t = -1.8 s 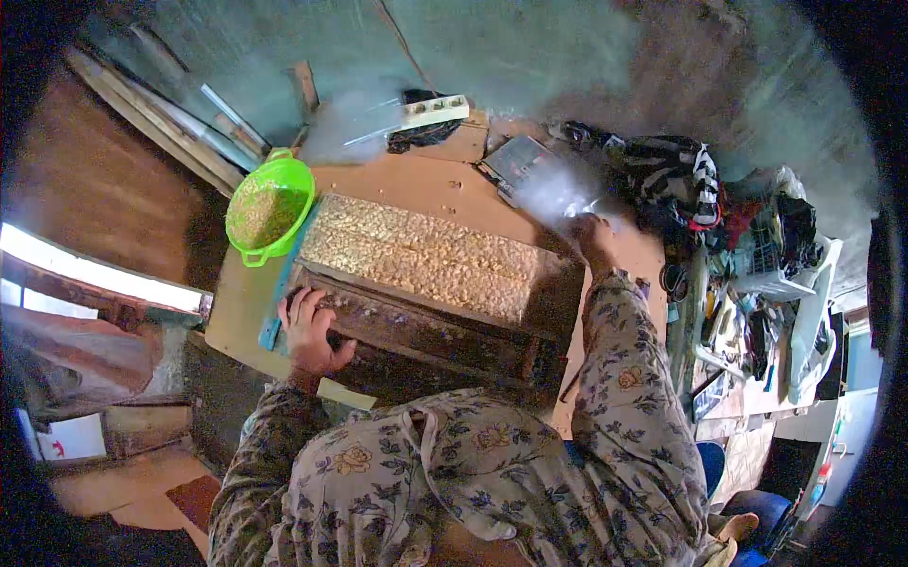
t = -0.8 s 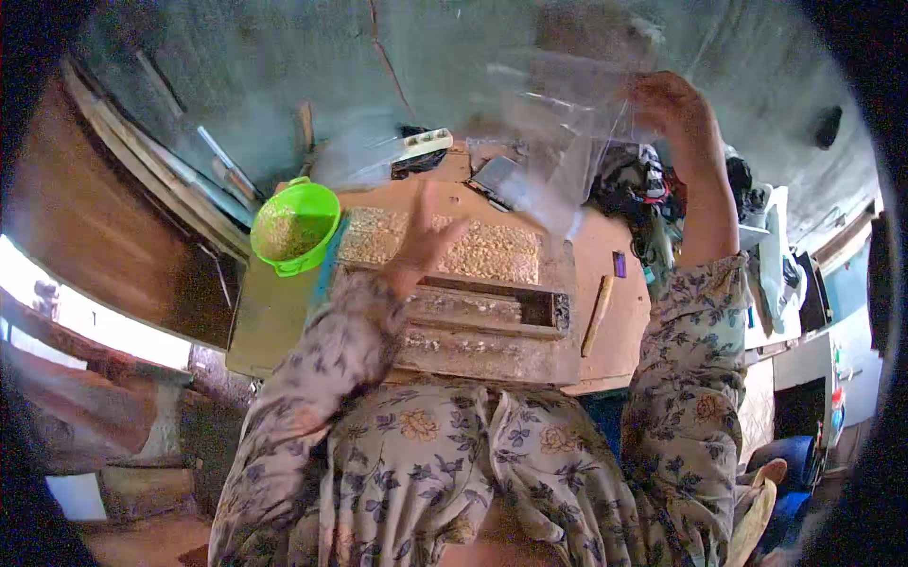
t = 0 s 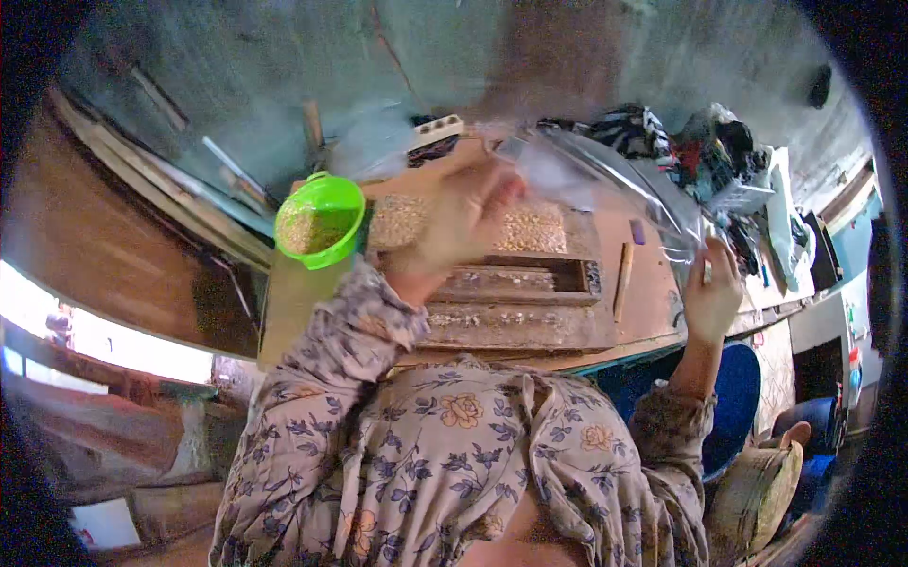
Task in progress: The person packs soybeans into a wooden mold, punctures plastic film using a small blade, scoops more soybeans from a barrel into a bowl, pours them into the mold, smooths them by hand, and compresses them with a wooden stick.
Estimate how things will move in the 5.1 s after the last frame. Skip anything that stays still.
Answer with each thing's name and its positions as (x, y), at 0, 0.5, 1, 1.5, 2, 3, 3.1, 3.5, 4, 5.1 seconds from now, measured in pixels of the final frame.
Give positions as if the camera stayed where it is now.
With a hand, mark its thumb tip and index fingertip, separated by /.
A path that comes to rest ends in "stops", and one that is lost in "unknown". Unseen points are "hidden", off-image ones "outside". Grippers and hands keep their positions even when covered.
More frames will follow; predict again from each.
clear plastic film sheet: (603, 198) (521, 289) (491, 290) (483, 278) (482, 271) (488, 288) (487, 287) (488, 286) (485, 276) (469, 279)
left hand: (515, 185)/(516, 183) (454, 232)/(454, 240) (395, 234)/(394, 236) (382, 274)/(381, 249) (397, 268)/(401, 256) (372, 278)/(369, 276) (371, 278)/(368, 276) (371, 275)/(370, 272) (369, 274)/(373, 269) (369, 307)/(381, 269)
right hand: (705, 253)/(709, 243) (616, 311)/(624, 290) (598, 317)/(595, 295) (589, 261)/(594, 245) (583, 244)/(591, 241) (598, 294)/(595, 288) (599, 293)/(594, 287) (593, 285)/(600, 262) (584, 260)/(587, 254) (583, 289)/(576, 285)

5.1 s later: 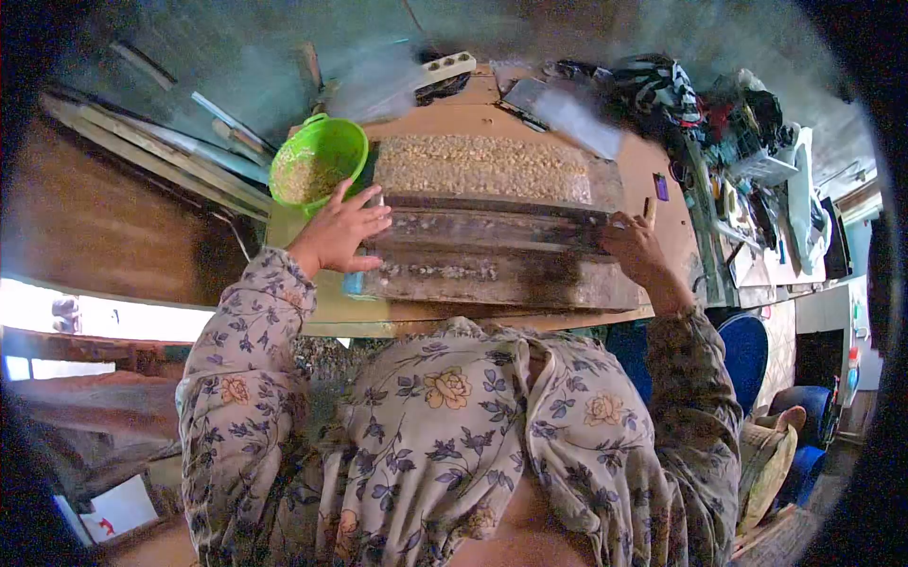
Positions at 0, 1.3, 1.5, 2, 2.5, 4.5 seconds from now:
green plastic colander bowl: (318, 163) (318, 163) (318, 163) (318, 163) (318, 163) (543, 247)
clear plastic film sheet: (490, 230) (521, 224) (521, 224) (500, 230) (498, 228) (402, 170)
wooden stick: (650, 214) (651, 233) (643, 242) (600, 216) (613, 210) hidden
left hand: (375, 263)/(387, 219) (489, 266)/(503, 222) (485, 248)/(496, 204) (389, 225)/(382, 188) (386, 195)/(375, 196) (490, 293)/(498, 285)
right hand: (612, 247)/(605, 242) (643, 254)/(651, 261) (644, 255)/(651, 259) (612, 262)/(615, 253) (603, 225)/(611, 208) (543, 382)/(581, 362)

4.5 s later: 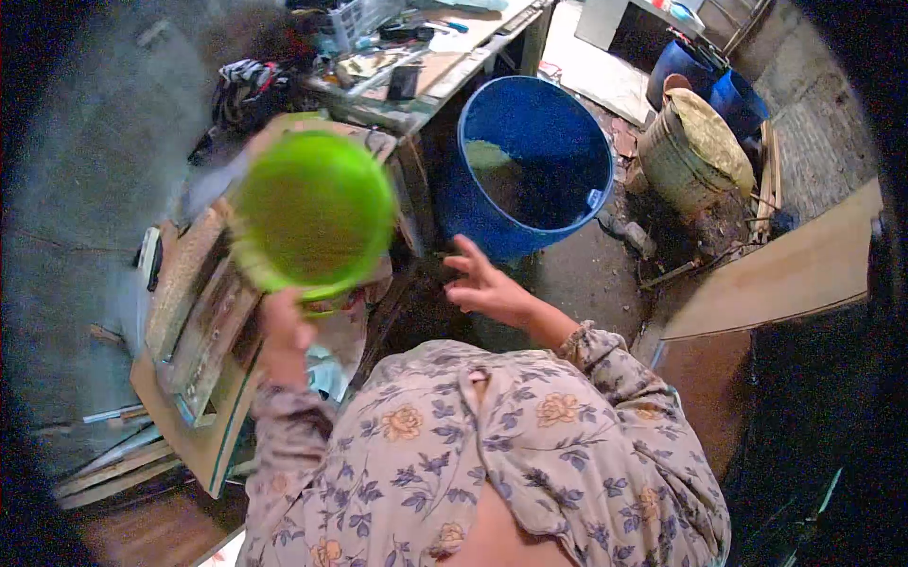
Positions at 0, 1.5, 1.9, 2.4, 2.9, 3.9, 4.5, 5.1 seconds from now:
green plastic colander bowl: (314, 213) (519, 183) (469, 183) (484, 176) (534, 151) (513, 139) (450, 116) (466, 105)
left hand: (317, 299)/(316, 285) (443, 144)/(440, 128) (444, 148)/(439, 132) (443, 146)/(439, 130) (517, 173)/(518, 174) (482, 168)/(485, 169) (446, 184)/(414, 158) (494, 140)/(419, 128)
right hand: (451, 293)/(460, 237) (511, 189)/(528, 183) (461, 202)/(467, 200) (512, 175)/(500, 176) (561, 168)/(565, 158) (563, 119)/(547, 118) (532, 62)/(473, 28) (562, 25)/(471, 6)

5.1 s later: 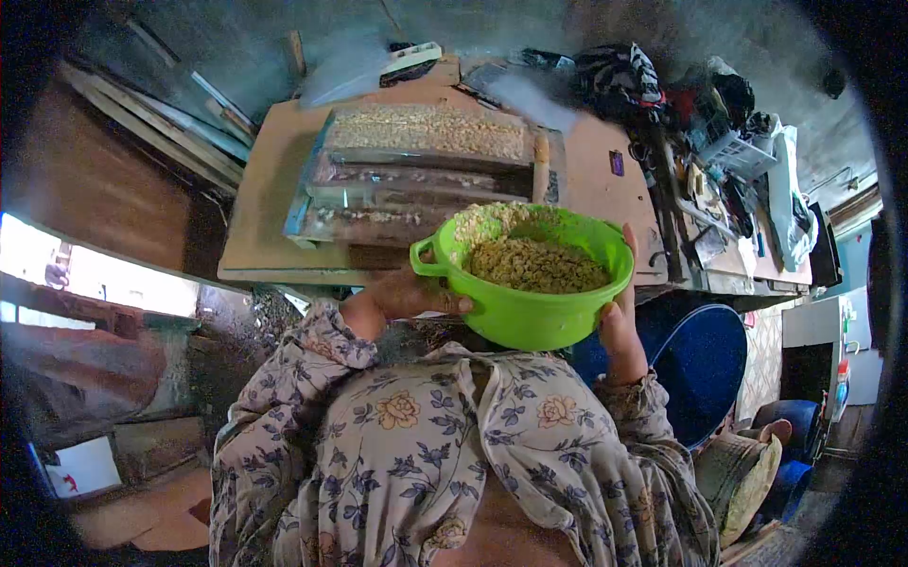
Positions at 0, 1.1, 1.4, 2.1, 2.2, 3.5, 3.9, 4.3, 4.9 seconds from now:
green plastic colander bowl: (531, 274) (468, 231) (450, 226) (342, 203) (332, 208) (290, 196) (348, 200) (398, 195) (377, 132)
left hand: (472, 306)/(482, 256) (404, 222)/(430, 221) (387, 222)/(407, 228) (280, 197)/(313, 198) (271, 203)/(297, 210) (240, 194)/(270, 193) (295, 198)/(316, 209) (314, 173)/(350, 183) (314, 139)/(333, 136)
right hand: (609, 306)/(627, 225) (536, 237)/(573, 204) (511, 220)/(556, 191) (368, 179)/(434, 152) (365, 190)/(430, 168) (307, 178)/(384, 157) (386, 184)/(451, 167) (441, 205)/(511, 164) (392, 109)/(391, 97)

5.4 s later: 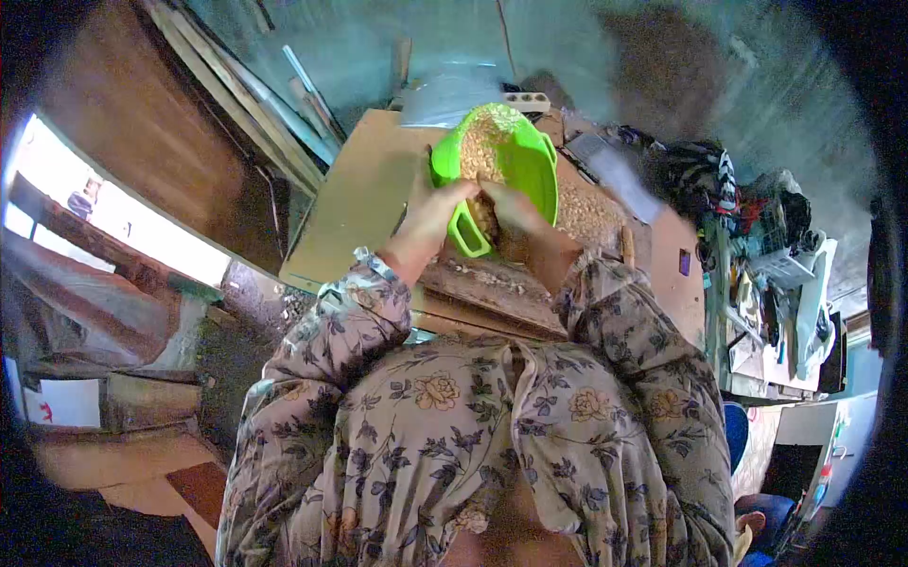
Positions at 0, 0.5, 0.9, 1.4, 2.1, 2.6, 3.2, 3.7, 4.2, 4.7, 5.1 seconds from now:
green plastic colander bowl: (495, 170) (445, 137) (384, 143) (371, 178) stops
left hand: (472, 181)/(461, 159) (419, 141)/(418, 126) (352, 155)/(341, 145) (341, 198)/(349, 194) (349, 226)/(342, 223) stops
right hand: (474, 190)/(457, 196) (492, 113)/(468, 113) (505, 158)/(485, 165) (479, 208)/(479, 198) (466, 208)/(455, 202) (448, 220)/(443, 204) (508, 236)/(508, 223) (532, 249)/(533, 237) (594, 266)/(593, 256) (584, 246)/(581, 249) (555, 256)/(555, 252)

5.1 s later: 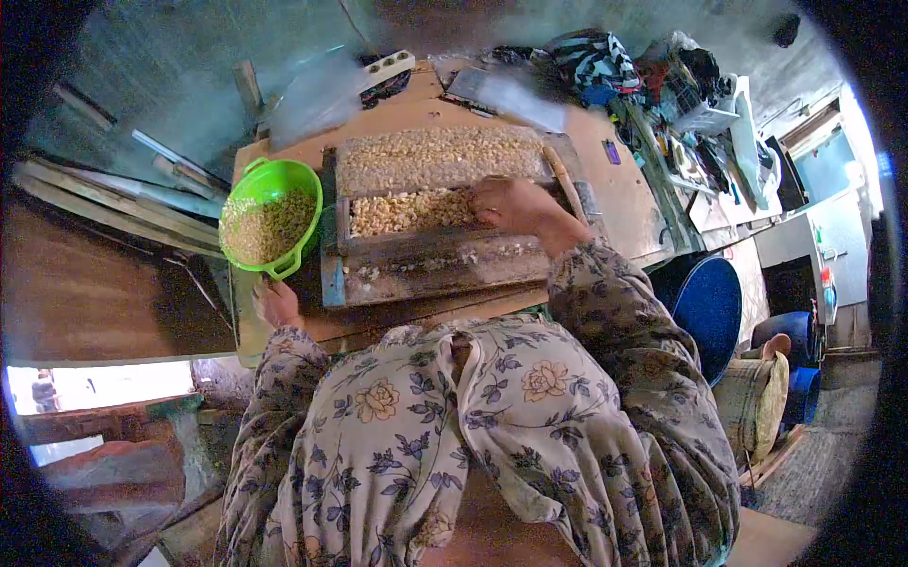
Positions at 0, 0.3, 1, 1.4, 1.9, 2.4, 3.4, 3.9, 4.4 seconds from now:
left hand: (275, 277)/(262, 277) (273, 278)/(267, 282) (275, 277)/(260, 277) (278, 277)/(266, 281) (293, 296)/(284, 294) (357, 286)/(351, 268) (353, 277)/(355, 272) (347, 279)/(349, 272) (360, 280)/(361, 266)
right hand: (483, 210)/(481, 205) (543, 203)/(542, 198) (378, 205)/(371, 199) (367, 219)/(365, 217) (409, 219)/(394, 208) (461, 227)/(445, 212) (546, 207)/(539, 201) (561, 208)/(554, 200) (553, 203)/(541, 194)

